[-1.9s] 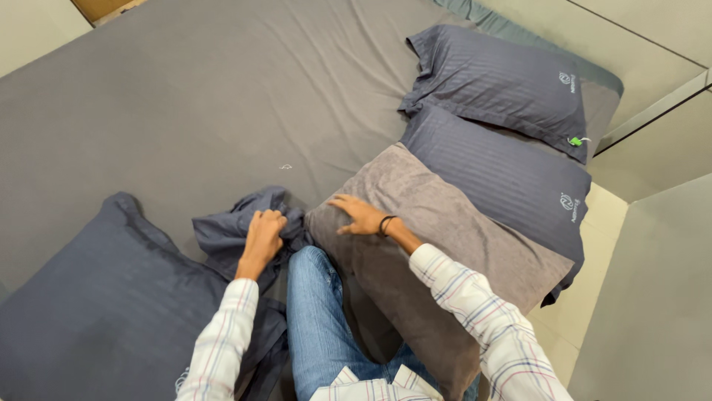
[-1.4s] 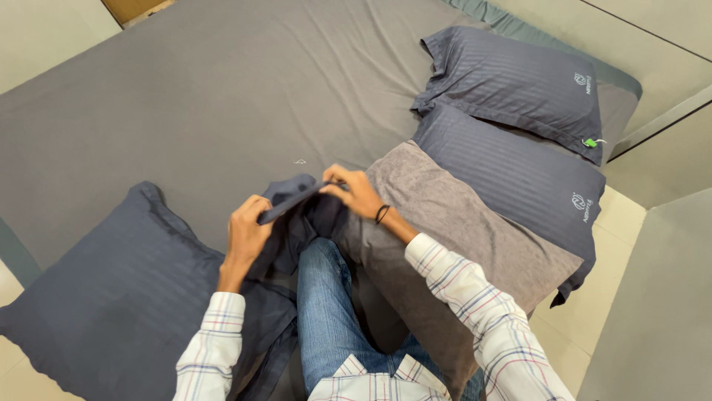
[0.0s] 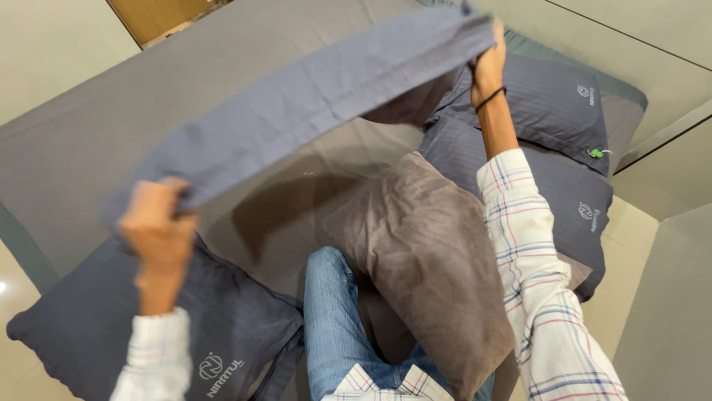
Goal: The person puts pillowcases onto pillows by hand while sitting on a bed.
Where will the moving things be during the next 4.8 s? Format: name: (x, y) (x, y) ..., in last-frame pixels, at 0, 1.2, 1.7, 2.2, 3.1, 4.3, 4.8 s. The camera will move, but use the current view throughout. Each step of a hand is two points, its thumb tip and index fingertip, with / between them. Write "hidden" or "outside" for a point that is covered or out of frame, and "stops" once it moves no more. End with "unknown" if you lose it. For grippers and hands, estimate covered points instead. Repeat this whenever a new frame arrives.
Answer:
dark grey striped pillowcase: (317, 98) (345, 134) (318, 199) (328, 131) (310, 119) (319, 176) (319, 176)
brown suede pillow: (434, 262) (434, 262) (434, 262) (434, 262) (434, 262) (439, 270) (480, 306)
left hand: (183, 206)/(184, 189) (237, 210)/(235, 203) (258, 247)/(263, 255) (265, 173)/(270, 152) (283, 175)/(273, 154) (359, 251)/(339, 253) (392, 239)/(372, 228)
right hand: (493, 31)/(477, 27) (331, 69)/(322, 57) (376, 174)/(374, 139) (378, 68)/(376, 66) (326, 162)/(322, 144) (412, 201)/(439, 191) (491, 206)/(520, 200)

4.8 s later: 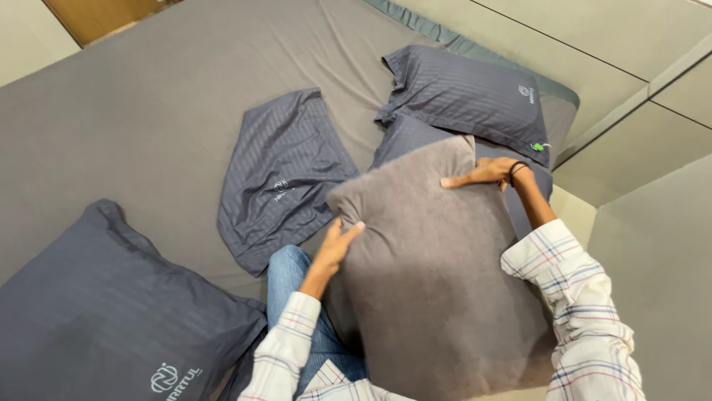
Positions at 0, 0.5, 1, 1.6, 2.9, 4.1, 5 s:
dark grey striped pillowcase: (284, 173) (284, 173) (284, 173) (284, 159) (289, 141) (290, 143) (288, 135)
brown suede pillow: (439, 273) (393, 303) (385, 282) (369, 265) (346, 246) (344, 251) (350, 244)
left hand: (361, 224)/(342, 216) (316, 261)/(299, 250) (312, 236)/(305, 232) (255, 231)/(254, 223) (237, 199)/(233, 205) (257, 204)/(256, 202) (293, 165)/(293, 153)
right hand: (450, 186)/(477, 182) (375, 204)/(398, 205) (382, 200)/(407, 208) (361, 217)/(382, 191) (347, 201)/(361, 185) (318, 214)/(327, 192) (323, 215)/(321, 196)

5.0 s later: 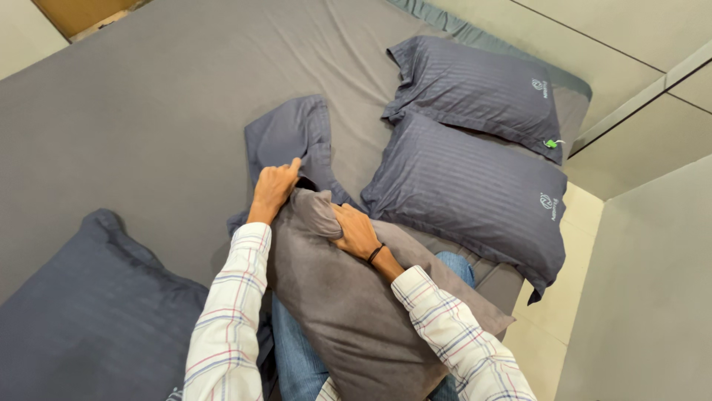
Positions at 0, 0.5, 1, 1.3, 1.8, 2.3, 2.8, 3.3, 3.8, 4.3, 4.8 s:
dark grey striped pillowcase: (289, 147) (286, 159) (306, 177) (311, 171) (306, 169) (306, 166) (314, 170) (307, 165) (307, 171) (309, 176) (309, 178)
brown suede pillow: (367, 303) (372, 303) (373, 304) (364, 297) (370, 297) (376, 292) (384, 293) (385, 280) (382, 285) stops
left hand: (296, 178)/(294, 165) (330, 171)/(328, 165) (329, 230)/(332, 225) (264, 237)/(258, 226) (254, 239)/(244, 237) (257, 238)/(251, 234) (284, 246)/(282, 248) (298, 233)/(287, 226) (293, 254)/(274, 244) (300, 254)/(301, 251) (312, 250)/(310, 227)
right hand: (329, 234)/(326, 214) (320, 217)/(338, 206) (354, 207)/(364, 207) (373, 212)/(381, 211) (294, 294)/(305, 242) (293, 292)/(285, 251) (302, 254)/(294, 236) (318, 226)/(305, 201) (308, 263)/(297, 230) (306, 260)/(309, 243) (329, 266)/(327, 243)

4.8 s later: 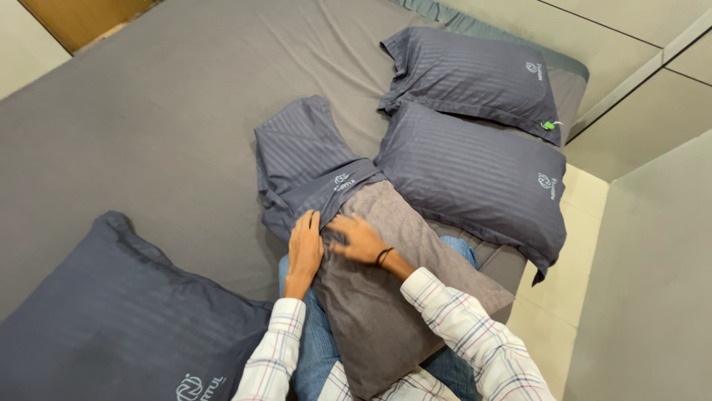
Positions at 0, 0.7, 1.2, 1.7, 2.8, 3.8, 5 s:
brown suede pillow: (387, 267) (367, 259) (364, 270) (366, 272) (371, 263) (367, 259) (373, 248)
left hand: (316, 235)/(312, 213) (279, 223)/(271, 202) (330, 176)/(336, 155) (363, 194)/(365, 187) (314, 209)/(313, 210) (282, 245)/(280, 245) (312, 250)/(304, 236)
right hand: (333, 249)/(330, 228) (367, 187)/(388, 179) (345, 213)/(358, 192) (353, 216)/(362, 207) (316, 243)/(326, 213) (294, 283)/(308, 230) (321, 217)/(316, 207)

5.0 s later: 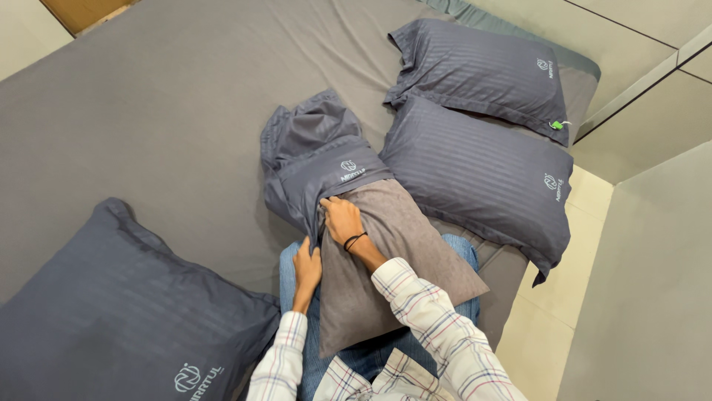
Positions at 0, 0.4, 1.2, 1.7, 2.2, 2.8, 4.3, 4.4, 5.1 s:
dark grey striped pillowcase: (320, 162) (315, 162) (313, 159) (313, 169) (324, 165) (331, 165) (329, 171) stops
brown suede pillow: (378, 247) (372, 252) (370, 254) (364, 264) (375, 265) (375, 268) (381, 255) stops
left hand: (317, 247)/(309, 233) (313, 257)/(296, 241) (309, 235)/(307, 229) (309, 240)/(310, 225) (391, 191)/(393, 168) (396, 204)/(395, 203) (335, 248)/(331, 249) (328, 250)/(326, 247) (310, 265)/(309, 256)
right hand: (327, 214)/(322, 204) (319, 259)/(312, 224) (323, 258)/(314, 227) (375, 216)/(399, 204) (384, 220)/(387, 202) (380, 217)/(384, 216) (324, 259)/(330, 239) (325, 258)/(330, 240) (343, 236)/(343, 222)

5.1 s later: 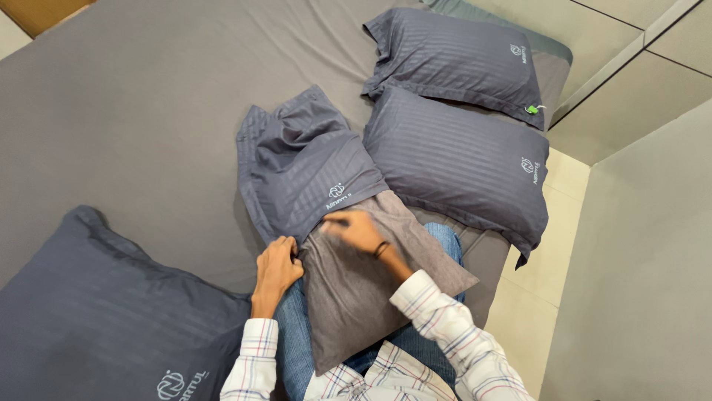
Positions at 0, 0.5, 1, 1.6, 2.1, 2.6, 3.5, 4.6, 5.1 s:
dark grey striped pillowcase: (307, 167) (306, 169) (307, 158) (320, 165) (327, 173) (329, 173) (325, 173) (328, 168) (332, 162)
brown suede pillow: (365, 247) (354, 248) (364, 254) (360, 250) (357, 251) (365, 246) (368, 244) (376, 232) (381, 218)
left hand: (294, 259)/(292, 251) (380, 198)/(374, 176) (379, 167)/(379, 166) (403, 191)/(401, 192) (377, 206)/(377, 194) (364, 219)/(361, 220) (290, 237)/(294, 229) (319, 247)/(306, 231) (312, 230)/(307, 226)
right hand: (326, 229)/(325, 216) (381, 213)/(383, 211) (358, 221)/(364, 212) (364, 221)/(372, 217) (385, 221)/(398, 220) (360, 234)/(371, 218) (309, 283)/(313, 238) (319, 280)/(321, 231) (353, 243)/(336, 201)

